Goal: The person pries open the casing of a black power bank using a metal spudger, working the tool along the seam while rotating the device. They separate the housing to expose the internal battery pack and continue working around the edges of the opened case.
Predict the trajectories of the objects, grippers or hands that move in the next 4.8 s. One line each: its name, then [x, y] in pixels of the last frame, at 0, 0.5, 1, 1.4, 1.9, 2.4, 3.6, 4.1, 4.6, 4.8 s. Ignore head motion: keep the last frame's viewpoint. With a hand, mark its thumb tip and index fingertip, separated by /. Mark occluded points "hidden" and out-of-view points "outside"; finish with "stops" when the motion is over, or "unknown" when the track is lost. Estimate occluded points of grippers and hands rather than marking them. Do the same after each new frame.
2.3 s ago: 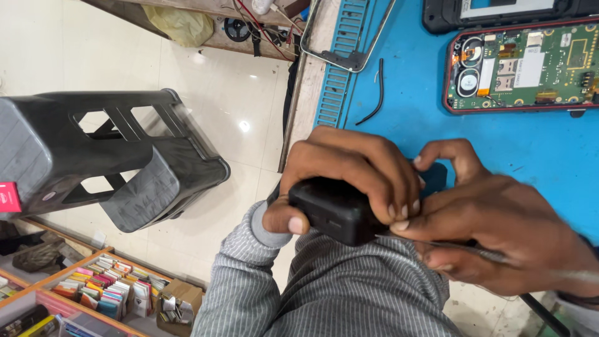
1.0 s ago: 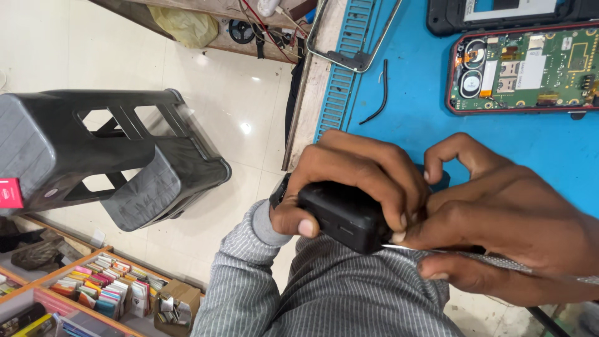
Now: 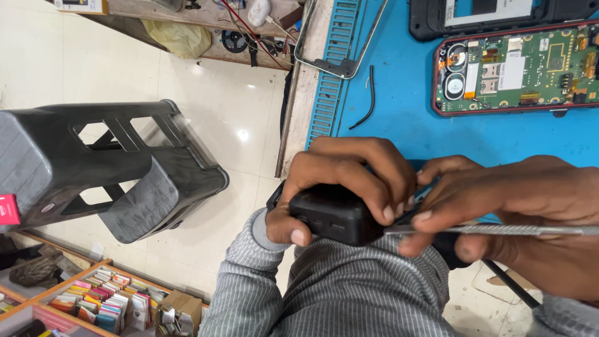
black power bank: [341, 212] [334, 215] [340, 225] [331, 206] [333, 213] [334, 219] [362, 154] [364, 151] [378, 170] [397, 194]
metal spudger: [510, 229] [491, 261] [507, 247] [478, 285] [500, 215] [482, 164] [541, 161] [531, 208] [506, 160] [530, 174]
left hand: [294, 234]/[382, 213] [289, 236]/[370, 223] [297, 243]/[382, 232] [290, 228]/[371, 213] [292, 238]/[374, 209] [297, 246]/[368, 206] [284, 137]/[355, 101] [324, 174]/[358, 100] [410, 224]/[394, 126] [443, 282]/[424, 143]
right hand: [461, 251]/[425, 220] [442, 268]/[459, 239] [457, 265]/[454, 242] [431, 267]/[394, 245] [429, 235]/[444, 214] [388, 215]/[404, 212] [421, 140]/[460, 116] [502, 193]/[514, 193] [504, 164]/[534, 153] [469, 174]/[495, 146]

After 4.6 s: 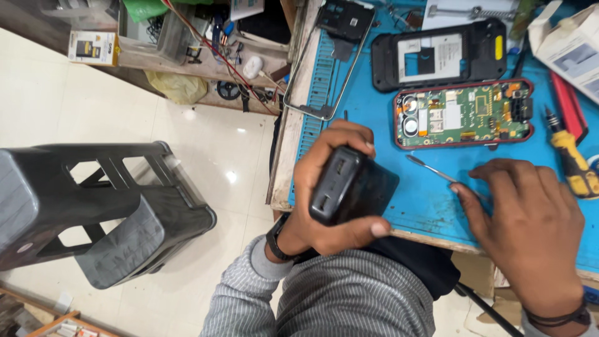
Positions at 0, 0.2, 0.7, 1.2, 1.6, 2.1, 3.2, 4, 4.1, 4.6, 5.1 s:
black power bank: [354, 187] [369, 205] [377, 198] [373, 202] [377, 211] [389, 215] [345, 179] [377, 157] [379, 160] [388, 159] [395, 160]
metal spudger: [459, 184] [474, 192] stops
left hand: [381, 229]/[364, 153] [409, 276]/[386, 165] [398, 223]/[388, 150] [390, 218]/[384, 162] [391, 228]/[386, 169] [402, 239]/[404, 172] [298, 174]/[339, 133] [398, 203]/[385, 145] [396, 203]/[383, 146] [404, 190]/[396, 140] [405, 199]/[394, 139]
right hand: [458, 188]/[479, 178] [426, 192]/[441, 169] [391, 184]/[405, 163] [389, 171]/[402, 172] [402, 175]/[406, 182] [415, 180]/[413, 184] [346, 212]/[377, 158] [377, 215]/[399, 144] [378, 215]/[399, 149] [390, 213]/[406, 153] [402, 217]/[408, 152]

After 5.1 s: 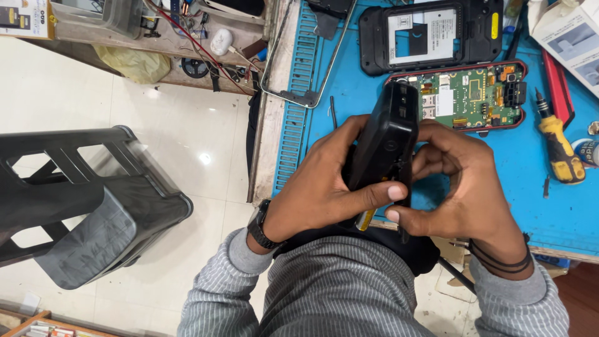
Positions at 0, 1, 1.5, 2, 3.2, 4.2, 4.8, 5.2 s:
black power bank: [386, 152] [390, 157] [384, 168] [387, 188] [388, 175] [384, 166] [374, 193] [368, 190]
left hand: [400, 197]/[385, 128] [406, 192]/[381, 133] [387, 225]/[373, 130] [381, 245]/[378, 149] [395, 200]/[377, 155] [384, 216]/[377, 132] [378, 253]/[370, 150] [319, 240]/[382, 134]
right hand: [392, 210]/[398, 141] [392, 213]/[394, 132] [386, 221]/[426, 105] [393, 245]/[445, 162] [406, 174]/[420, 118] [386, 205]/[437, 118] [370, 250]/[397, 155] [344, 231]/[401, 152]

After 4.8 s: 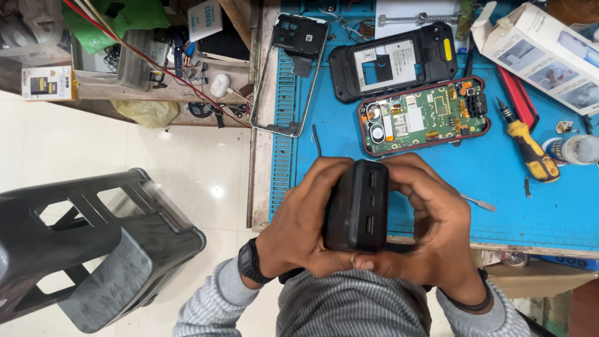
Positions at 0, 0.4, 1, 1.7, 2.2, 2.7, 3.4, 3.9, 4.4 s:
black power bank: [358, 206] [346, 203] [337, 202] [328, 201] [342, 194] [339, 189] [352, 185] [355, 178] [368, 201]
left hand: [368, 263]/[351, 167] [297, 250]/[351, 152] [300, 205]/[324, 165] [321, 216]/[307, 155] [352, 225]/[325, 141] [344, 232]/[340, 143] [370, 252]/[337, 132] [316, 171]/[339, 126] [343, 156]/[342, 135]
right hand: [357, 260]/[373, 169] [333, 244]/[373, 166] [318, 212]/[347, 171] [334, 227]/[341, 175] [354, 210]/[372, 169] [357, 209]/[379, 169] [362, 229]/[374, 158] [373, 220]/[368, 141] [399, 208]/[372, 145]

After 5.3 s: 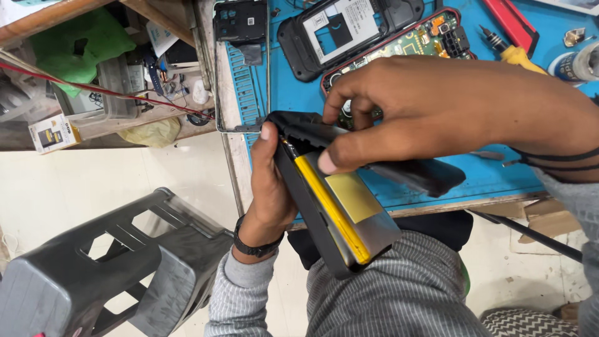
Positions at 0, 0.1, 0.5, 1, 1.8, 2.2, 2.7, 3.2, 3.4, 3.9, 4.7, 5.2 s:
black power bank: [339, 192] [337, 191] [336, 196] [335, 200] [330, 198] [329, 198] [325, 205] [328, 209] [332, 213] [347, 215] [363, 193] [385, 195]
left hand: [261, 124]/[318, 123] [259, 126]/[323, 127] [245, 131]/[304, 121] [248, 135]/[305, 122] [270, 125]/[331, 120] [279, 115]/[348, 112] [272, 127]/[337, 121] [333, 80]/[413, 85] [354, 63]/[439, 72] [280, 134]/[345, 128] [317, 203]/[326, 140] [348, 226]/[340, 140]
right hand: [329, 170]/[335, 123] [319, 166]/[337, 120] [304, 169]/[342, 116] [305, 172]/[340, 111] [295, 151]/[329, 105] [287, 153]/[321, 103] [291, 149]/[324, 96] [292, 153]/[325, 92] [291, 153]/[326, 89] [308, 163]/[341, 89] [376, 238]/[356, 145] [416, 237]/[390, 151]

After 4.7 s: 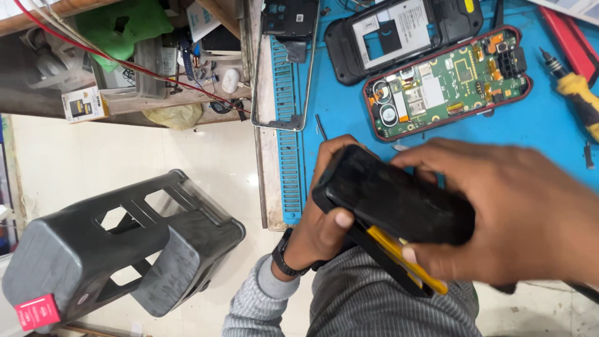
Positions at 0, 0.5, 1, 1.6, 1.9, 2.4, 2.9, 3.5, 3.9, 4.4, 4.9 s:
black power bank: [393, 211] [416, 215] [401, 201] [396, 194] [393, 196] [382, 195] [384, 183] [392, 222] [393, 220] [402, 210] [396, 225]
left hand: [348, 216]/[359, 150] [380, 245]/[375, 152] [399, 231]/[376, 149] [449, 239]/[369, 152] [438, 223]/[351, 146] [414, 204]/[344, 136] [422, 198]/[344, 116] [424, 257]/[367, 167] [423, 265]/[385, 165] [426, 255]/[390, 154] [452, 270]/[380, 167]
right hand: [400, 258]/[389, 159] [442, 263]/[425, 170] [407, 242]/[424, 162] [440, 217]/[454, 188] [435, 206]/[447, 168] [423, 194]/[415, 158] [424, 152]/[417, 115] [427, 211]/[426, 181] [427, 208]/[431, 177] [443, 198]/[439, 164] [429, 256]/[426, 222]

